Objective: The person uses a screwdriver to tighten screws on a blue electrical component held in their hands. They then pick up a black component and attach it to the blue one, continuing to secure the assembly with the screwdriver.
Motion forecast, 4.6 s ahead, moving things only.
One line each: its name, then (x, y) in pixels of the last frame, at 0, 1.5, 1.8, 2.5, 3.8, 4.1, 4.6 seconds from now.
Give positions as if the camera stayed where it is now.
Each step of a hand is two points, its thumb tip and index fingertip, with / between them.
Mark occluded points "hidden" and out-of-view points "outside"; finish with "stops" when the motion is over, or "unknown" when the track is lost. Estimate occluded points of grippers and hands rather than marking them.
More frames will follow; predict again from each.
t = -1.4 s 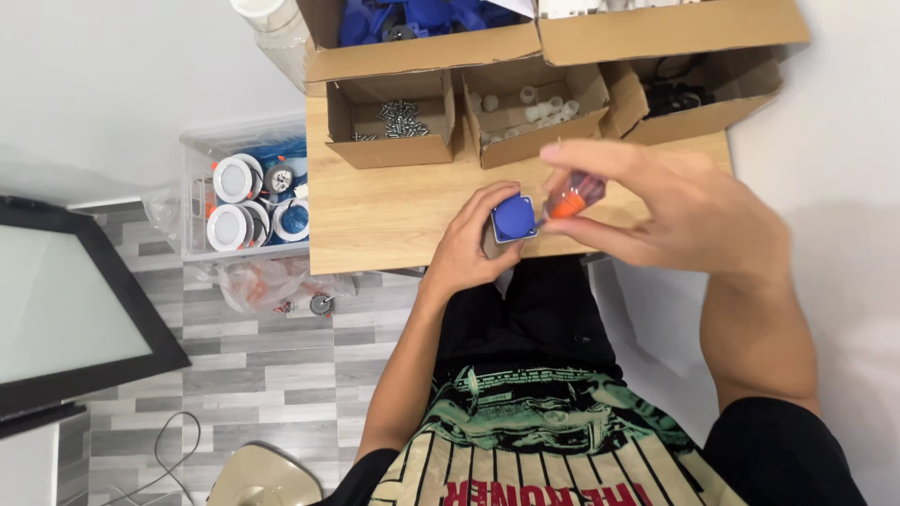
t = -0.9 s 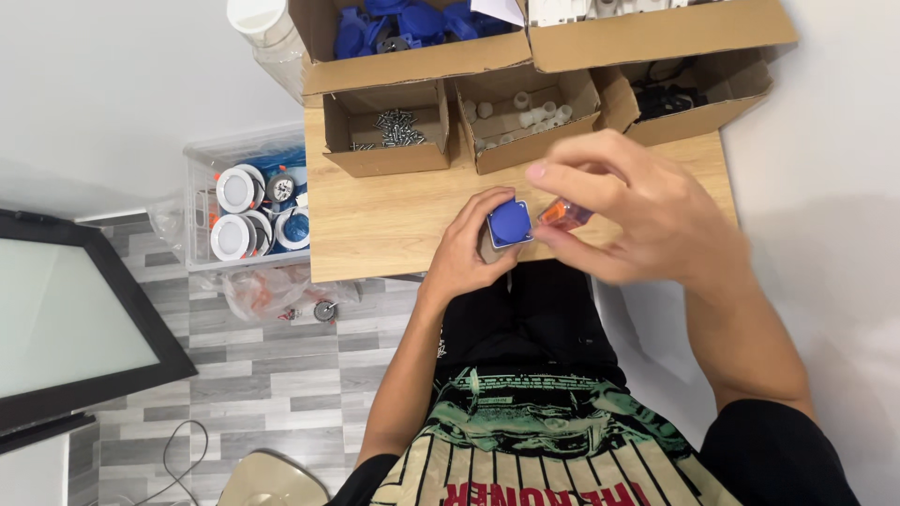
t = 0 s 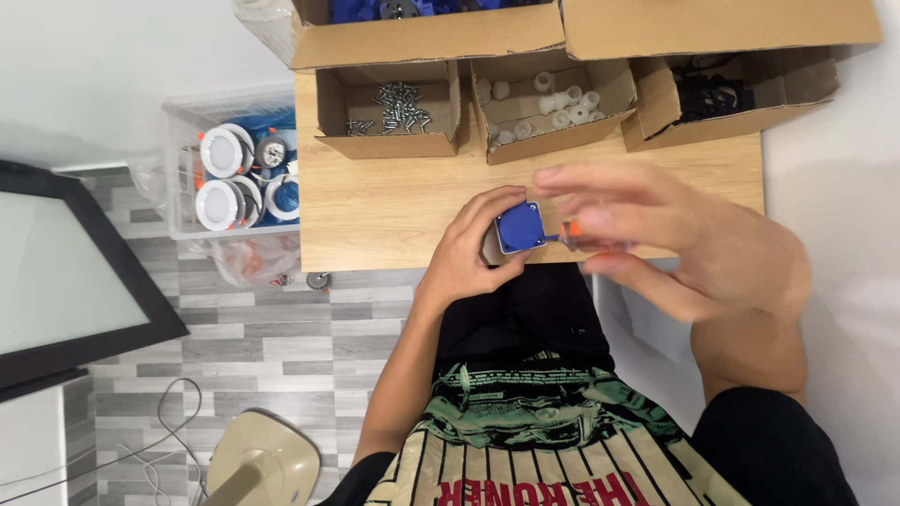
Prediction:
orange-handled screwdriver: (577, 235) (717, 215) (538, 138) (431, 86) (608, 273) (609, 290) (621, 290)
blue socket on white base: (519, 228) (510, 208) stops
small silver screw: hidden hidden hidden hidden (446, 268) (455, 285) (474, 297)
left hand: (524, 253)/(524, 198) (530, 230)/(502, 186) (528, 233)/(503, 185) (528, 234)/(501, 184) (455, 271)/(450, 258) (458, 287)/(457, 277) (480, 304)/(478, 295)
right hand: (593, 255)/(576, 222) (714, 200)/(716, 200) (582, 172)/(576, 123) (442, 101)/(450, 85) (656, 284)/(684, 265) (654, 304)/(678, 282) (665, 302)/(683, 285)

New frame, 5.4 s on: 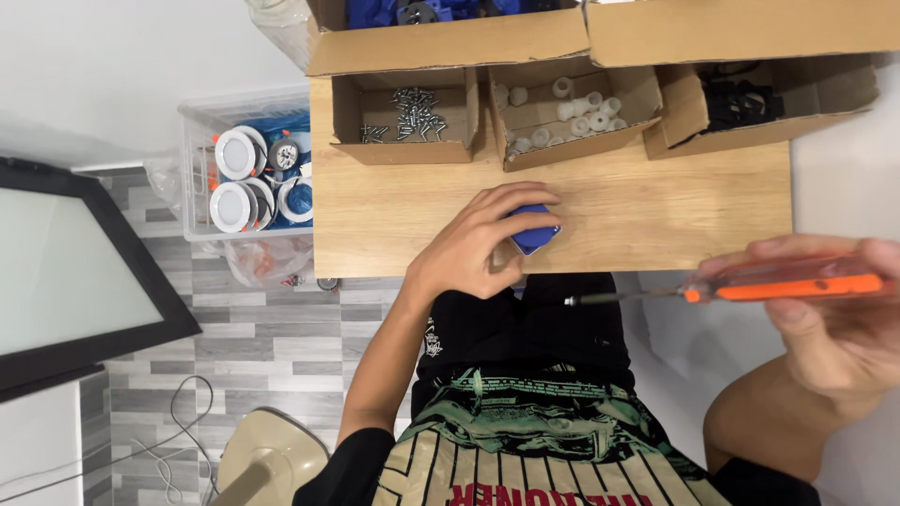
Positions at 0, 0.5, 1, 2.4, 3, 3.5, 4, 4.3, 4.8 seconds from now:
orange-handled screwdriver: (731, 287) (755, 191) (670, 172) (638, 225) (649, 226) (626, 216) (633, 211) (624, 220) (624, 216)
blue socket on white base: (532, 228) (529, 248) (534, 253) stops
small silver screw: (570, 301) (575, 236) (563, 229) stops
left hand: (516, 259)/(557, 226) (519, 278)/(520, 233) (536, 283)/(524, 233) stops
right hand: (784, 301)/(863, 249) (815, 188)/(839, 131) (686, 168)/(754, 94) (575, 269)/(607, 168) (657, 252)/(617, 187) (592, 263)/(613, 153) (604, 239)/(613, 170) (561, 275)/(611, 165) (611, 242)/(598, 170)

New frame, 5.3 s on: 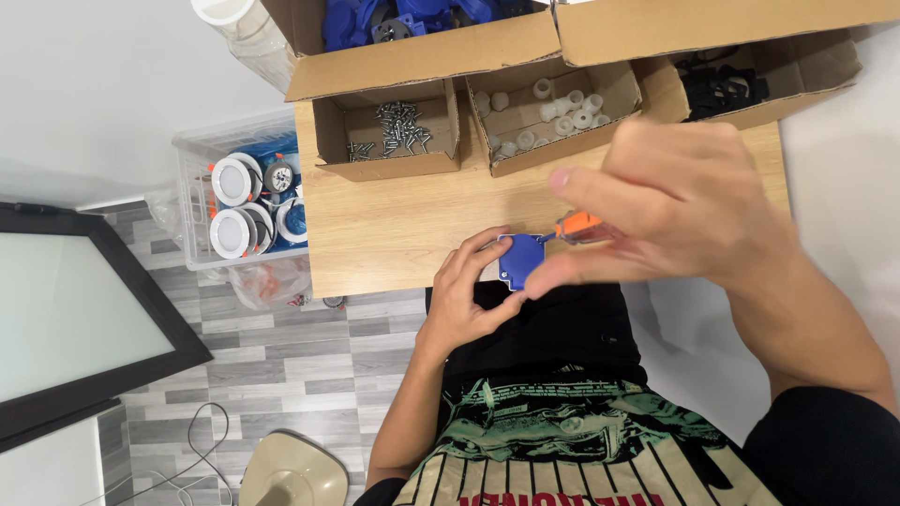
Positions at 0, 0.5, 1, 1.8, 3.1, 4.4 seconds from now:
orange-handled screwdriver: (577, 226) (589, 221) (570, 230) (575, 227) (577, 203) (606, 233)
right hand: (526, 284)/(553, 184) (591, 258)/(561, 184) (529, 262)/(538, 191) (510, 270)/(542, 184) (504, 220)/(559, 145) (589, 239)/(552, 204)

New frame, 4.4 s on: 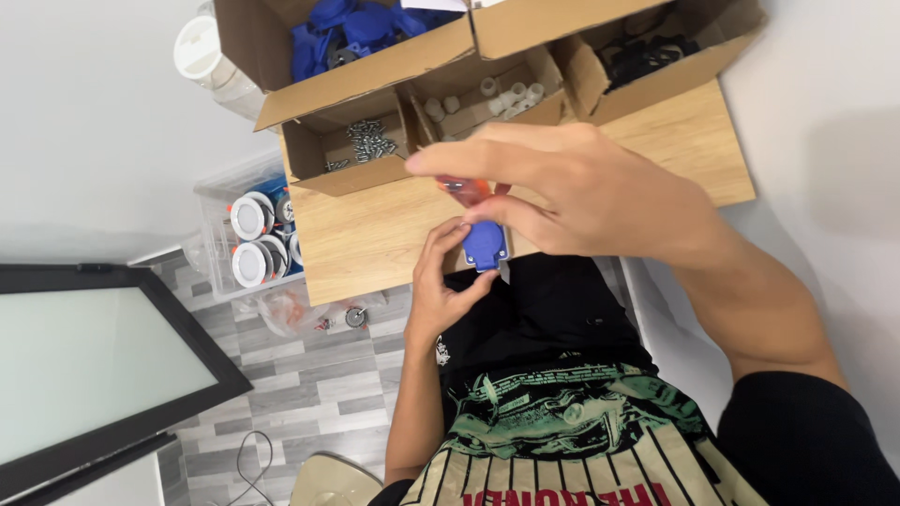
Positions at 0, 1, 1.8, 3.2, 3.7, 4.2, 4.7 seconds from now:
orange-handled screwdriver: (465, 188) (491, 159) (596, 178) (588, 175) stops
blue socket on white base: (484, 243) (483, 245) (476, 237) (495, 219) (478, 225) (486, 230) (495, 231)
left hand: (495, 271)/(469, 229) (496, 276)/(468, 230) (432, 247)/(420, 210) (487, 258)/(457, 183) (477, 250)/(467, 215) (473, 243)/(458, 193) (484, 260)/(448, 189)
right hand: (474, 201)/(417, 171) (468, 194)/(468, 179) (558, 197)/(553, 170) (505, 232)/(499, 173) (498, 238)/(478, 188) (505, 266)/(492, 192) (507, 258)/(492, 197)

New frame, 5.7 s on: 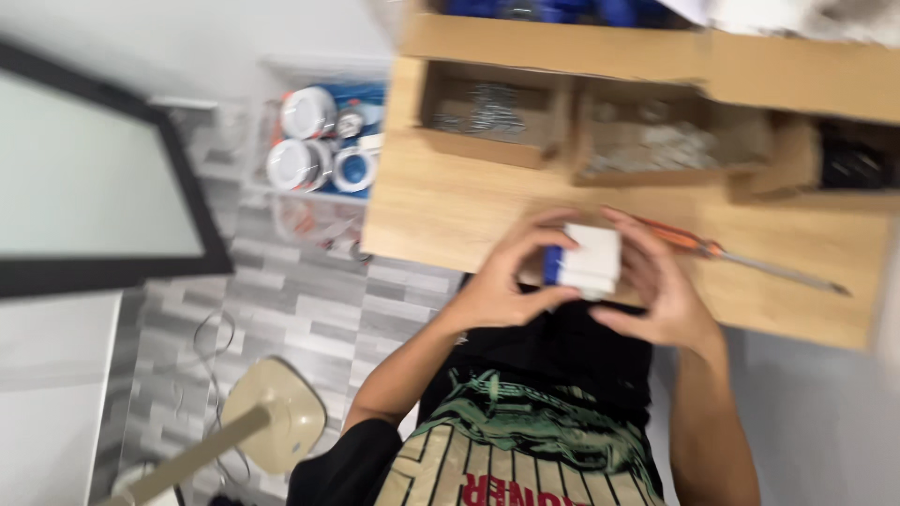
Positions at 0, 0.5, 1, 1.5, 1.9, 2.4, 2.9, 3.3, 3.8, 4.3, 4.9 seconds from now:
blue socket on white base: (582, 259) (508, 247) (259, 131) (349, 168) stops
blue socket with black terminal back: hidden hidden hidden hidden hidden hidden hidden outside (502, 191) (601, 252) (611, 268)
left hand: (577, 296)/(575, 246) (507, 277)/(495, 252) (293, 147)/(245, 131) (347, 174)/(351, 161) (341, 109)/(338, 97) outside outside (547, 2)/outside (522, 218)/(510, 156) (611, 284)/(620, 230) (624, 305)/(626, 243)
right hand: (597, 316)/(617, 223) (619, 281)/(599, 238) (608, 283)/(589, 246) (597, 276)/(584, 242) (596, 278)/(584, 246) (599, 281)/(586, 251) (609, 278)/(599, 249) (611, 280)/(605, 256) (633, 279)/(623, 258) (873, 163)/(871, 153) (855, 164)/(875, 143)

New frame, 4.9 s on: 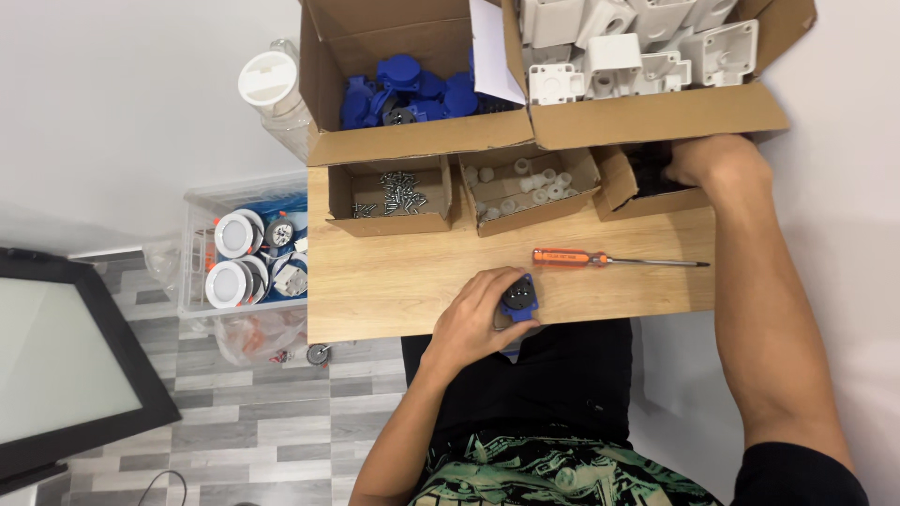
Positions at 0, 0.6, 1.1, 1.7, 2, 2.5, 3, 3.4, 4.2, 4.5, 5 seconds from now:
black square gasket: hidden (685, 147) (700, 183) (518, 267) (517, 269) (525, 274) (520, 281) (517, 286) (519, 290) (519, 294) (521, 301)
left hand: (538, 326)/(522, 274) (537, 331)/(520, 274) (539, 333)/(516, 272) (504, 278)/(499, 258) (499, 273)/(497, 256) (514, 287)/(521, 285) (507, 293)/(514, 294) (505, 294)/(512, 295) (507, 302)/(512, 303) (503, 304)/(510, 308) (514, 324)/(510, 319)
right hand: (669, 176)/(678, 158) (704, 147)/(686, 147) (715, 183)/(709, 179) (539, 270)/(540, 251) (548, 278)/(543, 280) (545, 276)/(542, 280) (540, 285)/(532, 285) (537, 289)/(532, 289) (534, 297)/(530, 298) (540, 303)/(534, 304) (545, 310)/(528, 308)

